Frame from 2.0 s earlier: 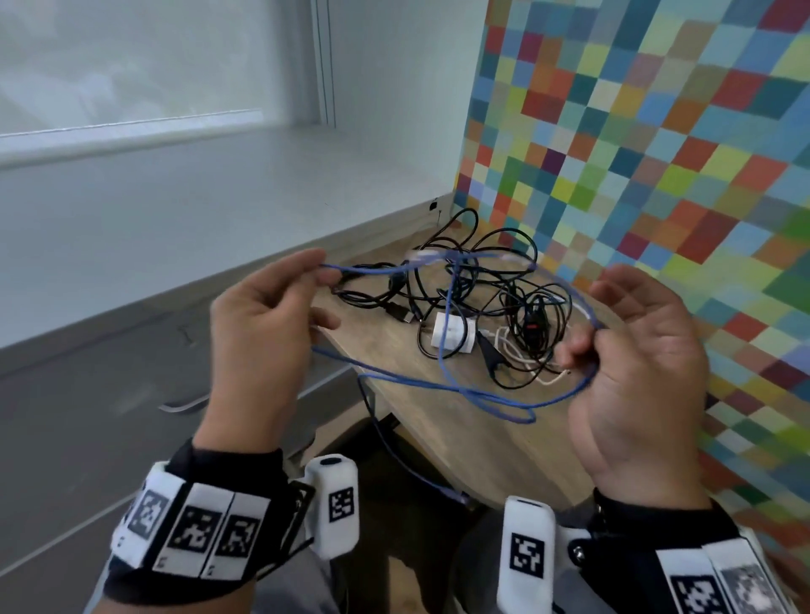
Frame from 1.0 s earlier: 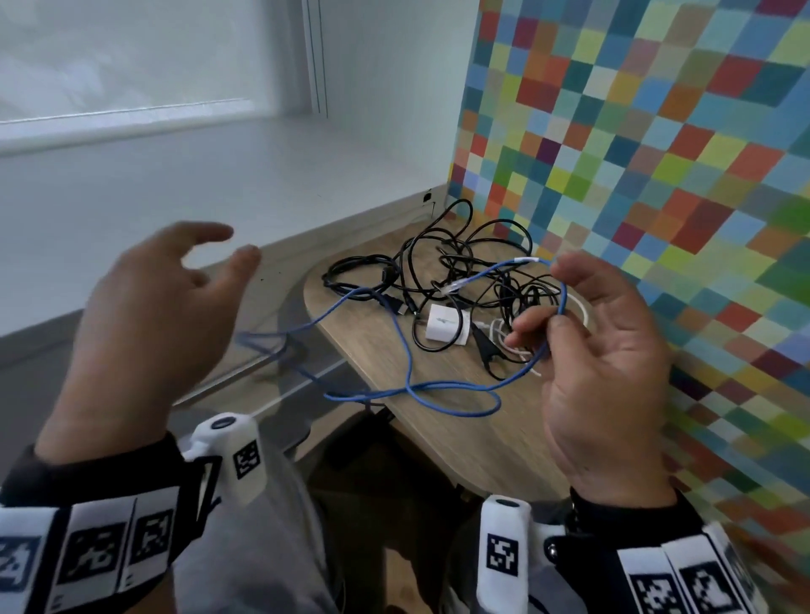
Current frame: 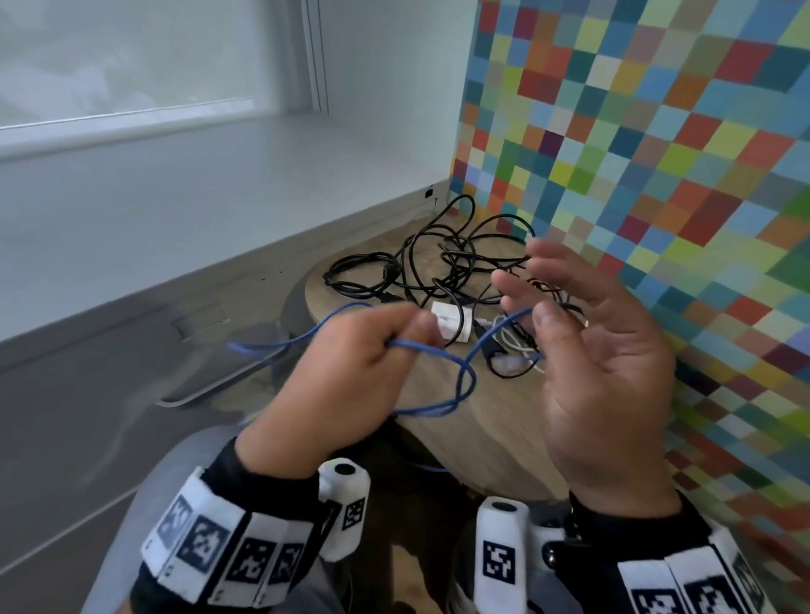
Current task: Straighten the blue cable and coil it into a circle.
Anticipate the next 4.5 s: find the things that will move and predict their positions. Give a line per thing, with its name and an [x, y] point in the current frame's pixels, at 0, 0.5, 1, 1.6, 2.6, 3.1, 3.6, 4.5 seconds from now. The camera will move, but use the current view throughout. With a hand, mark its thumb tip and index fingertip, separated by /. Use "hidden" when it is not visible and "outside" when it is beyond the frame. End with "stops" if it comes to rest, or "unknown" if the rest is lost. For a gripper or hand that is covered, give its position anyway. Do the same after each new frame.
blue ethernet cable: [458, 363] [415, 346] [430, 289] [417, 280] [422, 360] [414, 315] [418, 365] [359, 425]
left hand: [428, 320]/[434, 356] [356, 258]/[391, 308] [442, 349]/[423, 323] [439, 312]/[430, 322] [309, 256]/[329, 268] [207, 238]/[221, 242] [305, 242]/[333, 265] [146, 231]/[166, 236]
right hand: [541, 309]/[534, 275] [433, 394]/[460, 375] [412, 365]/[413, 343] [423, 362]/[438, 318] [532, 309]/[511, 316] [624, 303]/[607, 301] [513, 325]/[518, 296] [653, 287]/[632, 298]

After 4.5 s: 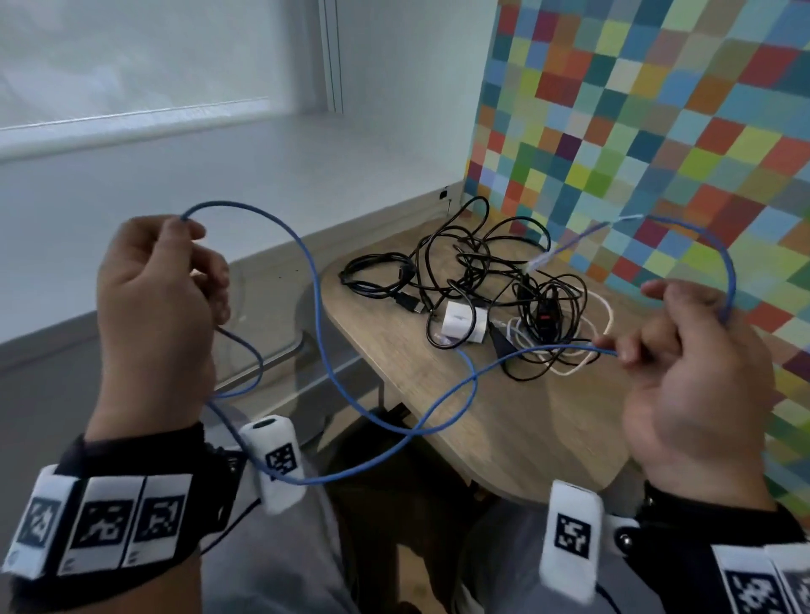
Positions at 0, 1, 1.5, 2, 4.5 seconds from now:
blue ethernet cable: [380, 423] [438, 420] [393, 332] [374, 270] [324, 329]
left hand: [175, 227]/[194, 233] [449, 345]/[452, 344] [287, 214]/[307, 246] [281, 214]/[301, 241] [180, 213]/[194, 210]
right hand: [675, 292]/[654, 301] [479, 340]/[467, 333] [376, 513]/[360, 471] [380, 422]/[358, 360] [435, 377]/[426, 335]

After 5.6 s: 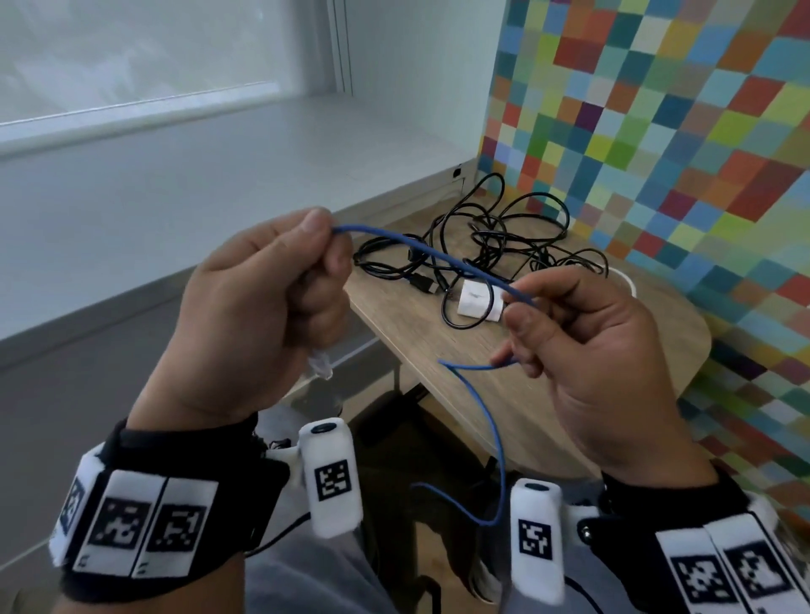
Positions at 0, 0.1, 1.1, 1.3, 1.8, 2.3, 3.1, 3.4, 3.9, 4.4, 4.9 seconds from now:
blue ethernet cable: [443, 258] [431, 250] [510, 210] [506, 215] [373, 297] [422, 345] [466, 419] [466, 289] [478, 307] [472, 278] [449, 236]
left hand: [323, 226]/[328, 280] [297, 202]/[319, 250] [330, 207]/[364, 228] [316, 204]/[353, 223] [196, 192]/[227, 209] [397, 252]/[394, 287] [458, 299]/[450, 360] [444, 274]/[457, 322] [451, 296]/[488, 336] [420, 259]/[420, 304] [340, 213]/[358, 252]
right hand: [506, 308]/[511, 297] [490, 316]/[487, 307] [492, 329]/[488, 324] [498, 327]/[492, 322] [460, 355]/[454, 360] [463, 334]/[453, 329] [482, 318]/[478, 341] [507, 302]/[476, 317] [517, 300]/[501, 357] [512, 309]/[487, 315] [491, 339]/[485, 339]

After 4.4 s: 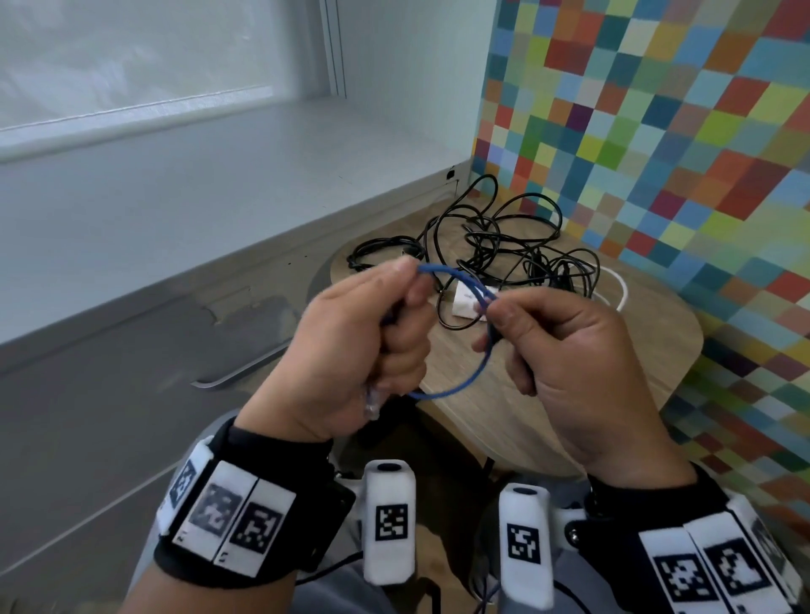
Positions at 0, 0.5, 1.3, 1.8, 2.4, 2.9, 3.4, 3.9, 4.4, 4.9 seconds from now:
blue ethernet cable: [463, 279] [441, 237] [430, 249] [378, 218] [440, 234] [452, 335] [457, 270] [387, 249] [441, 243] [434, 278]
left hand: [412, 261]/[412, 305] [332, 216]/[350, 254] [348, 223]/[364, 258] [254, 190]/[277, 220] [457, 277]/[447, 300] [434, 309]/[417, 372] [358, 226]/[373, 260] [314, 211]/[346, 240] [440, 265]/[441, 302] [465, 319]/[445, 334]
right hand: [503, 309]/[479, 315] [484, 339]/[478, 339] [501, 308]/[490, 298] [483, 315]/[472, 304] [436, 366]/[415, 356] [521, 322]/[520, 306] [505, 307]/[478, 296] [465, 344]/[441, 330] [443, 367]/[427, 377] [438, 372]/[473, 360]

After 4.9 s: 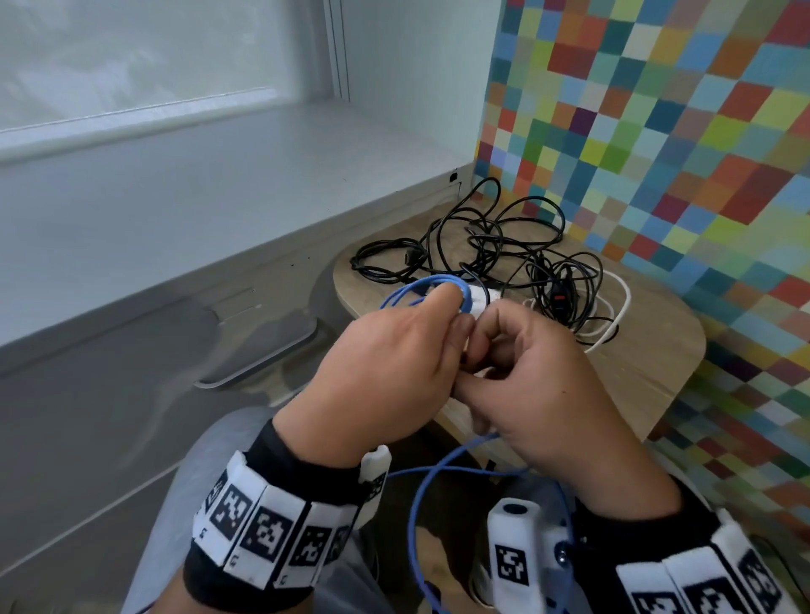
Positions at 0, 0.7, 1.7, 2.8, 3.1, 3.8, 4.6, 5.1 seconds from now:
blue ethernet cable: [437, 281] [316, 233] [423, 261] [402, 229] [445, 269] [490, 325] [455, 279] [477, 300]
left hand: [468, 322]/[447, 337] [219, 204]/[225, 252] [313, 207]/[312, 272] [398, 235]/[413, 266] [483, 312]/[452, 326] [403, 270]/[405, 315] [358, 223]/[379, 265] [391, 247]/[399, 284]
right hand: [441, 374]/[476, 363] [549, 310]/[549, 320] [547, 301]/[542, 285] [449, 375]/[424, 365] [459, 364]/[446, 370] [544, 307]/[532, 289] [460, 354]/[455, 323] [459, 375]/[449, 342]

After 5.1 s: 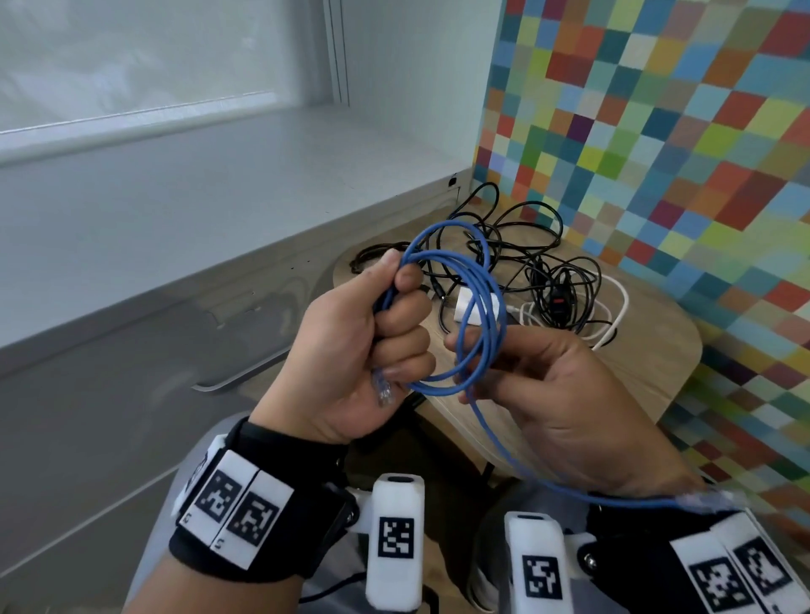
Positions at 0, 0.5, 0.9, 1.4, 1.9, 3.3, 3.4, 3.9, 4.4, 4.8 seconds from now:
blue ethernet cable: [478, 304] [491, 307] [506, 313] [460, 273] [453, 265] [445, 241] [459, 243] [487, 249] [491, 252] [510, 249]
left hand: [393, 251]/[401, 288] [413, 265]/[426, 305] [431, 273]/[447, 316] [404, 253]/[410, 293] [320, 215]/[342, 277] [292, 212]/[340, 274] [305, 217]/[354, 276] [328, 225]/[378, 286] [342, 236]/[406, 284] [363, 215]/[403, 293]
right hand: [461, 378]/[451, 345] [459, 359]/[461, 344] [481, 356]/[479, 317] [500, 314]/[513, 321] [538, 302]/[533, 287] [440, 368]/[439, 358] [460, 342]/[456, 336] [445, 335]/[431, 314] [454, 328]/[451, 306] [467, 325]/[467, 304]

